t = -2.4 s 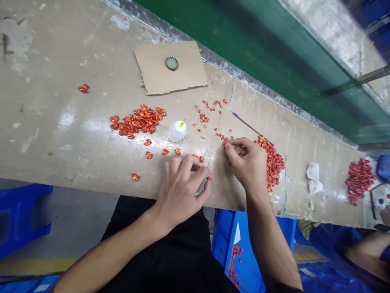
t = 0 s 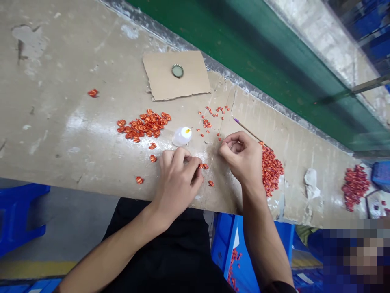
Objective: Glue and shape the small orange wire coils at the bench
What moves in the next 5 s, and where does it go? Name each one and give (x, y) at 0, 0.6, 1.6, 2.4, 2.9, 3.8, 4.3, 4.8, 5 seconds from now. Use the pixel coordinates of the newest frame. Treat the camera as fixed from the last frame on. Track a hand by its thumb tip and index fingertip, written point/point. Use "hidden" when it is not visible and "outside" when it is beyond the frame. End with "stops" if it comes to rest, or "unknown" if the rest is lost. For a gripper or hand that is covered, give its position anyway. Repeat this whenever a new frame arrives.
right hand: (223, 148)/(222, 145) (204, 165)/(205, 164) (227, 141)/(225, 138) (220, 143)/(215, 143) (220, 146)/(215, 145) (216, 152)/(213, 153) (231, 145)/(228, 143) (227, 144)/(225, 145) (228, 145)/(226, 146)

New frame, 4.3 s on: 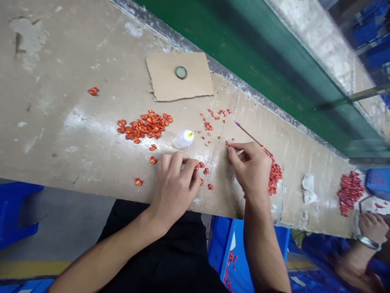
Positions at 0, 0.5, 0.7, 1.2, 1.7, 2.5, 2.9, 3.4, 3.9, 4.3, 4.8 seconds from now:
small orange coil: (138, 182) (138, 182) (138, 182) (138, 182) (138, 182) (138, 182) (138, 182) (142, 171) (154, 166) (182, 175) (189, 181)
small orange coil: hidden hidden hidden hidden hidden (168, 156) (168, 156) (178, 163) (188, 170) (195, 175) (208, 178)
small orange coil: hidden hidden hidden hidden hidden (181, 157) (181, 157) (187, 160) (192, 163) (196, 165) (208, 171)
left hand: (194, 170)/(198, 168) (194, 170)/(199, 169) (195, 170)/(198, 169) (199, 171)/(198, 170) (199, 171)/(196, 172) (184, 181)/(194, 182) (139, 182)/(138, 173) (141, 177)/(147, 171) (154, 170)/(159, 168) (175, 178)/(186, 175) (186, 188)/(196, 189)
right hand: (232, 149)/(229, 147) (229, 148)/(226, 149) (229, 149)/(227, 149) (199, 169)/(201, 171) (195, 171)/(203, 171) (204, 182)/(199, 176) (226, 175)/(223, 170) (162, 171)/(157, 151) (165, 177)/(153, 159) (199, 187)/(191, 169) (208, 174)/(204, 168)

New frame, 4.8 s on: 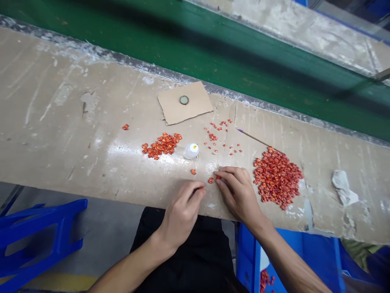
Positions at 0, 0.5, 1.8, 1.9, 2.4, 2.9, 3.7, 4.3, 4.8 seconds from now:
small glue bottle with yellow nozzle: (191, 151) (191, 151) (224, 185) (225, 185) (246, 181) (261, 175) (246, 186) (244, 186) (252, 183)
small orange coil: (202, 187) hidden (205, 183) (205, 184) (213, 192) stops
left hand: (200, 194)/(209, 194) (206, 200)/(215, 197) (204, 185)/(202, 191) (204, 185)/(202, 191) (208, 192)/(215, 188) (210, 192)/(213, 193) (210, 191)/(212, 189) stops
right hand: (219, 180)/(214, 175) (190, 164)/(192, 142) (213, 187)/(216, 189) (215, 186)/(218, 190) (236, 184)/(247, 175) (251, 174)/(251, 163) (233, 183)/(233, 183) (232, 181)/(232, 184) (241, 178)/(239, 180)

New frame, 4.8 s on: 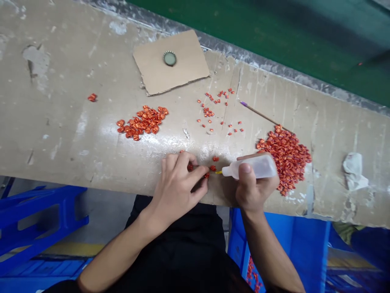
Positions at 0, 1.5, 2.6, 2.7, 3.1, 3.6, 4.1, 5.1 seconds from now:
small glue bottle with yellow nozzle: (252, 168) (236, 164) (245, 160) (245, 159) (237, 156) (235, 163) (229, 163) (252, 160)
small orange coil: (183, 152) (183, 152) (182, 153) (183, 154) (194, 159) (195, 166) stops
left hand: (203, 176)/(207, 174) (197, 173)/(201, 173) (181, 159)/(186, 151) (180, 158)/(184, 151) (189, 162)/(190, 163) (192, 168)/(193, 167) (194, 170)/(194, 169) (193, 168)/(198, 166)
right hand: (239, 161)/(237, 164) (220, 160)/(222, 162) (234, 154)/(230, 158) (233, 153)/(230, 157) (224, 151)/(223, 155) (220, 158)/(222, 157) (212, 160)/(217, 160) (236, 154)/(236, 157)

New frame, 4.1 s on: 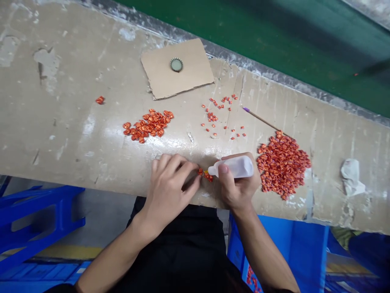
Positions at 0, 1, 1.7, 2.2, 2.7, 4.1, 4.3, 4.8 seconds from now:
small glue bottle with yellow nozzle: (233, 168) (255, 165) (253, 170) (252, 171) (253, 171) (261, 162) (262, 162) (257, 162)
left hand: (197, 174)/(197, 172) (197, 171)/(202, 170) (212, 176)/(217, 169) (212, 174)/(213, 172) (212, 175)/(216, 171) (216, 163)/(223, 162) (217, 163)/(223, 164) (216, 165)/(219, 164)
right hand: (216, 164)/(221, 164) (240, 159)/(239, 161) (237, 164)/(240, 166) (237, 165)/(239, 168) (240, 164)/(240, 169) (254, 155)/(247, 159) (257, 156)/(249, 158) (245, 156)/(244, 160)

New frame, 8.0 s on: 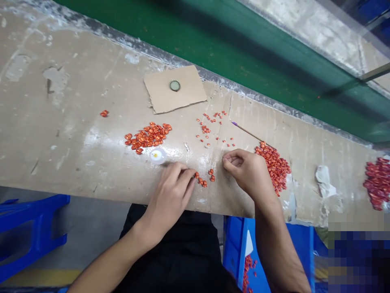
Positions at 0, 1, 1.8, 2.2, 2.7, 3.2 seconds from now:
left hand: (193, 179)/(198, 174) (201, 171)/(203, 172) (208, 173)/(214, 169) (210, 173)/(213, 174) (209, 172)/(212, 171) (209, 172)/(211, 171)
right hand: (224, 163)/(222, 164) (197, 170)/(212, 168) (232, 144)/(232, 147) (229, 149)/(226, 148) (224, 162)/(220, 161) (224, 166)/(221, 165)

